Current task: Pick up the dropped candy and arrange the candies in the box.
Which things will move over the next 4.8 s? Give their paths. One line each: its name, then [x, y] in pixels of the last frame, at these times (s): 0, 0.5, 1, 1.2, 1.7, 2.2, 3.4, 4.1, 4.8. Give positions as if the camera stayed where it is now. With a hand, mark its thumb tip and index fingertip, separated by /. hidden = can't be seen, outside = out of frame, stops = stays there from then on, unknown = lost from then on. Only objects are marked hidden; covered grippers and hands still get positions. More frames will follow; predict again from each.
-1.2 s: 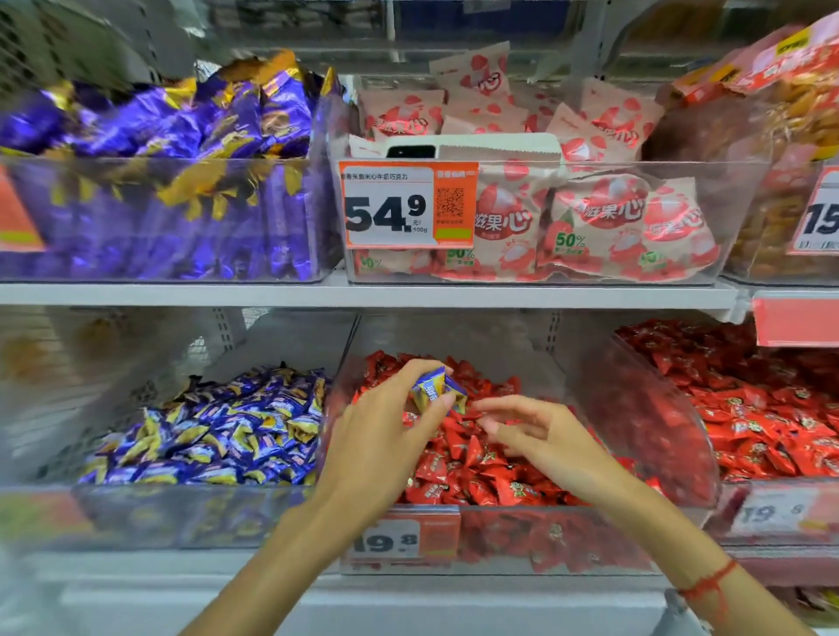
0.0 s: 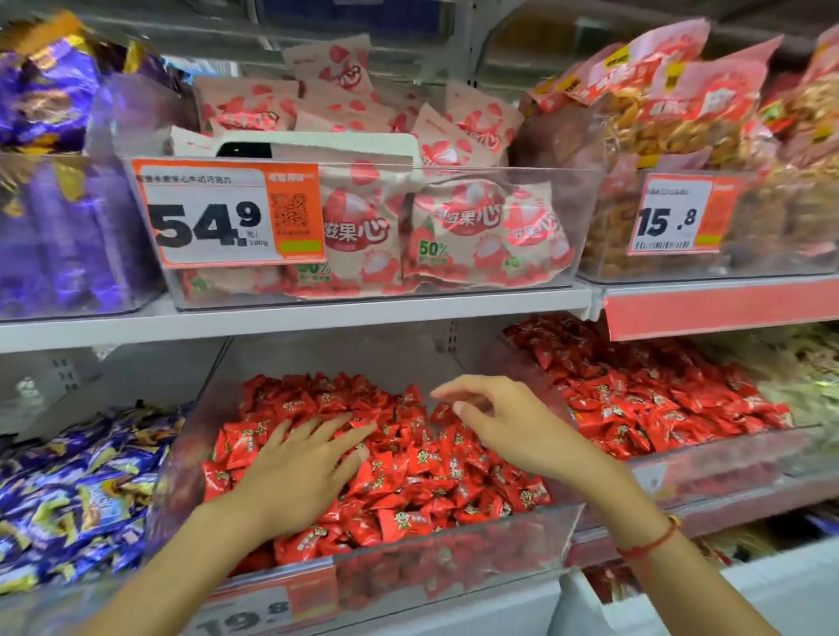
left hand: [366, 446]/[380, 411] [353, 481]/[348, 428] [299, 480]/[314, 458] outside outside outside [79, 502]/[69, 482] [174, 501]/[197, 436] [194, 504]/[210, 453]
right hand: [455, 403]/[427, 396] [398, 483]/[379, 458] [401, 467]/[389, 459] outside/[339, 634] outside outside [352, 578]/[344, 516] [223, 521]/[218, 446] [436, 417]/[429, 419]

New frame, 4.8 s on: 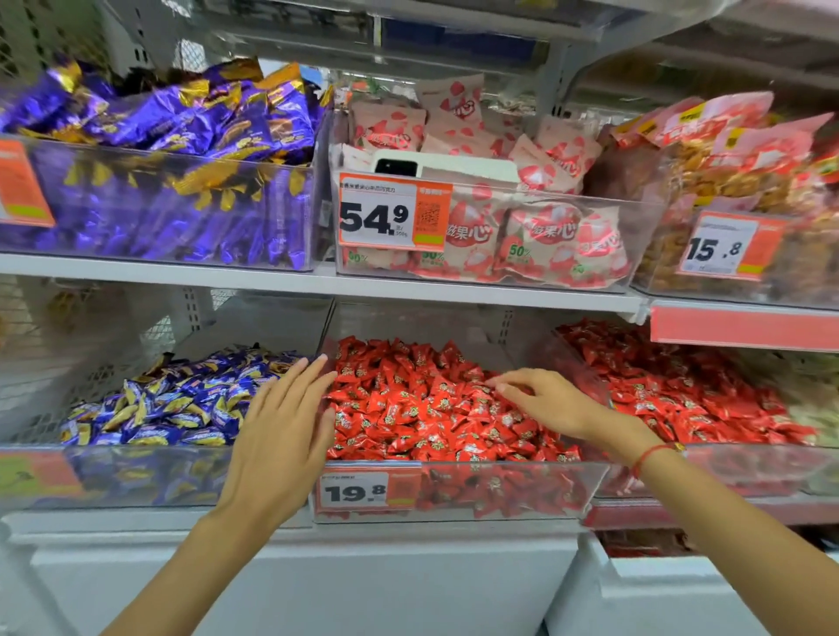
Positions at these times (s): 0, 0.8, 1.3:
clear plastic box of red candies: [452, 433] [444, 424] [442, 414]
left hand: [331, 408]/[334, 380] [397, 441]/[394, 427] [394, 448]/[387, 433]
right hand: [496, 384]/[488, 387] [511, 457]/[508, 444] [498, 458]/[495, 448]

